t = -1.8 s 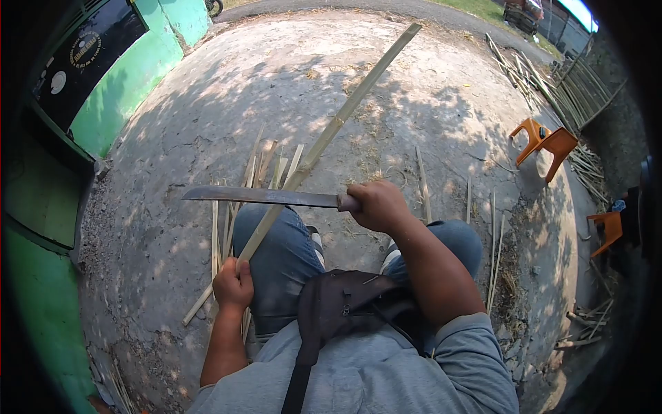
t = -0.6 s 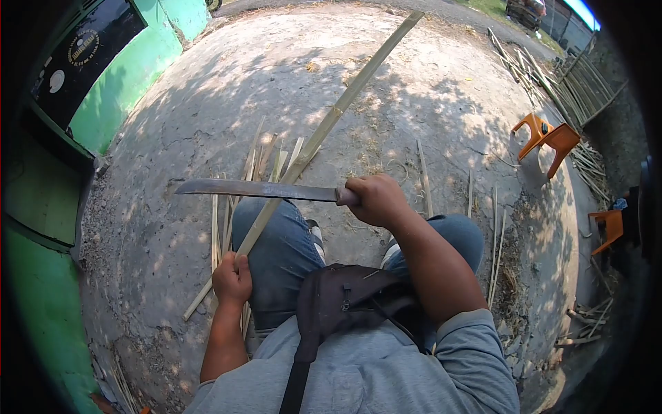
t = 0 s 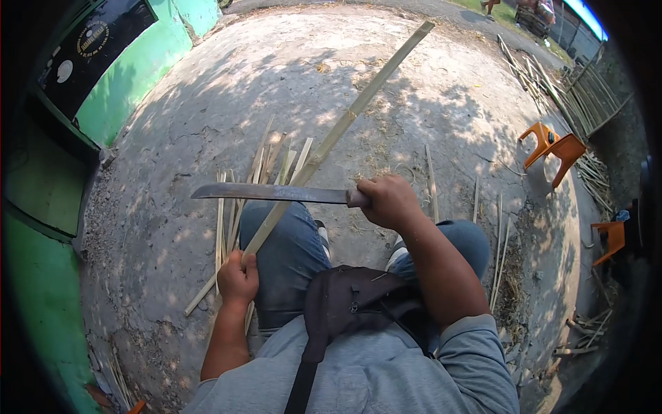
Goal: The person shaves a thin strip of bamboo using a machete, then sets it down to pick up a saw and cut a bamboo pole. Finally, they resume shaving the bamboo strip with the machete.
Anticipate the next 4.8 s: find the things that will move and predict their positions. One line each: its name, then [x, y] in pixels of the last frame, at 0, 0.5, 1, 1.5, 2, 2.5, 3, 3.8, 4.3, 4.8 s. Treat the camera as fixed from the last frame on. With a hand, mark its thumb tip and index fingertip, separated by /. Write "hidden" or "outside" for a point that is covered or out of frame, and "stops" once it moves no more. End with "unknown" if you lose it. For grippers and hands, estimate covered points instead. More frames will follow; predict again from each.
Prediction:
machete: [296, 194] [300, 172] [296, 168] [292, 177] [292, 189] [290, 194] [294, 188] [303, 185] [308, 159] [342, 116]
right hand: [363, 200]/[366, 194] [364, 194]/[369, 190] [362, 191]/[368, 189] [358, 193]/[364, 189] [356, 194]/[361, 191] [356, 196]/[364, 192] [361, 194]/[367, 191] [370, 182]/[375, 179] [375, 178]/[379, 174] [391, 160]/[396, 160]

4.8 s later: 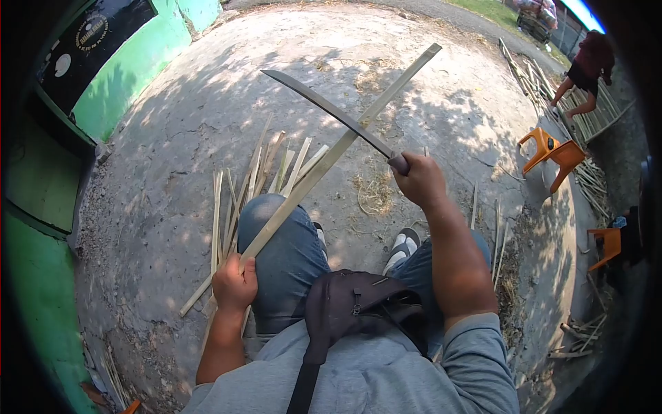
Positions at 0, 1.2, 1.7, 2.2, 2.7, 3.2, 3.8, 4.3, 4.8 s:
machete: [345, 119] [308, 186] [313, 159] [353, 111] [306, 199] [330, 126] [343, 123] [300, 216] [328, 129]
long thin bamboo strip: [320, 170] [321, 162] [321, 159] [318, 166] [321, 160] [318, 156] [316, 161] [318, 152] [309, 150]
right hand: [395, 166]/[400, 166] [380, 185]/[384, 180] [379, 185]/[384, 181] [394, 167]/[398, 163] [377, 190]/[381, 187] [385, 174]/[393, 172] [394, 166]/[403, 168] [371, 202]/[372, 198] [386, 177]/[391, 175]

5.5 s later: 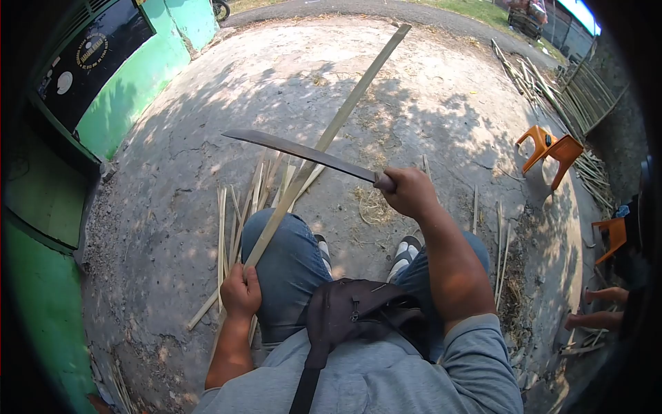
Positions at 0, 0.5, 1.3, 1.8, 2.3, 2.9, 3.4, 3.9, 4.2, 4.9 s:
machete: [321, 158] [310, 184] [316, 160] [309, 181] [317, 166] [328, 138] [311, 188] [319, 178] [339, 141] [324, 157]
long thin bamboo strip: [307, 167] [308, 165] [307, 168] [308, 171] [311, 185] [314, 181] stops
left hand: [252, 266]/[246, 278] [252, 267]/[247, 277] [252, 266]/[246, 276] [252, 266]/[245, 277] [246, 280]/[241, 292] [253, 279]/[243, 292] stops
right hand: [382, 185]/[388, 183] [379, 189]/[383, 186] [378, 186]/[386, 184] [373, 193]/[379, 189] [380, 184]/[387, 182] [384, 172]/[395, 174] [379, 190]/[385, 188] [386, 189]/[390, 186] [393, 174]/[400, 173] [387, 186]/[392, 184]

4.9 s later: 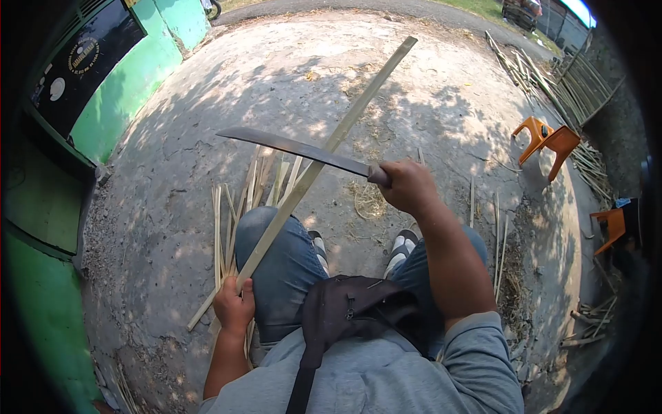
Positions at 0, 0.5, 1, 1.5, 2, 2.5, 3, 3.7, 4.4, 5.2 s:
machete: [314, 153] [320, 145] [324, 130] [306, 182] [303, 190] [336, 138] [347, 124] [355, 124] [365, 125] [341, 149]
long thin bamboo strip: [309, 176] [307, 177] [308, 177] [315, 177] [317, 174] [318, 179] [319, 175] [327, 169] [333, 169] [337, 173]
right hand: [380, 181]/[385, 179] [380, 175]/[384, 174] [381, 164]/[385, 166] [372, 184]/[380, 181] [370, 191]/[372, 189] [391, 173]/[394, 171] [399, 160]/[402, 162] [402, 162]/[406, 165] [408, 164]/[411, 166] [397, 179]/[398, 177]

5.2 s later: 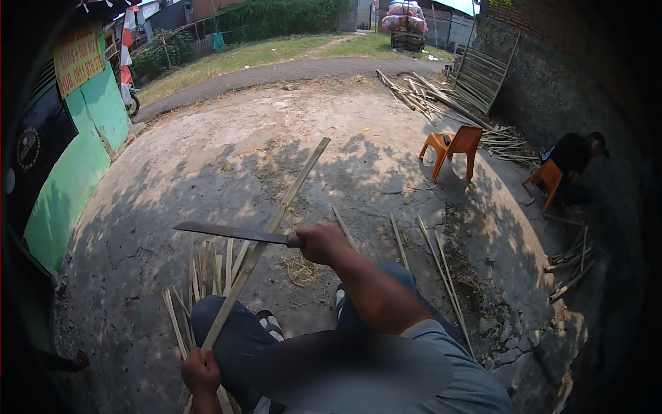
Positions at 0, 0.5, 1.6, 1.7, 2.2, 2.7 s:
machete: [250, 235] [268, 204] [240, 259] [261, 197] [237, 270] [248, 221]
long thin bamboo strip: [254, 255] [253, 250] [248, 239] [247, 241] [248, 237] [252, 238]
right hand: [303, 245]/[303, 243] [310, 223]/[313, 224] [296, 240]/[299, 239] [309, 222]/[311, 224] [295, 253]/[294, 250] [305, 233]/[308, 234]

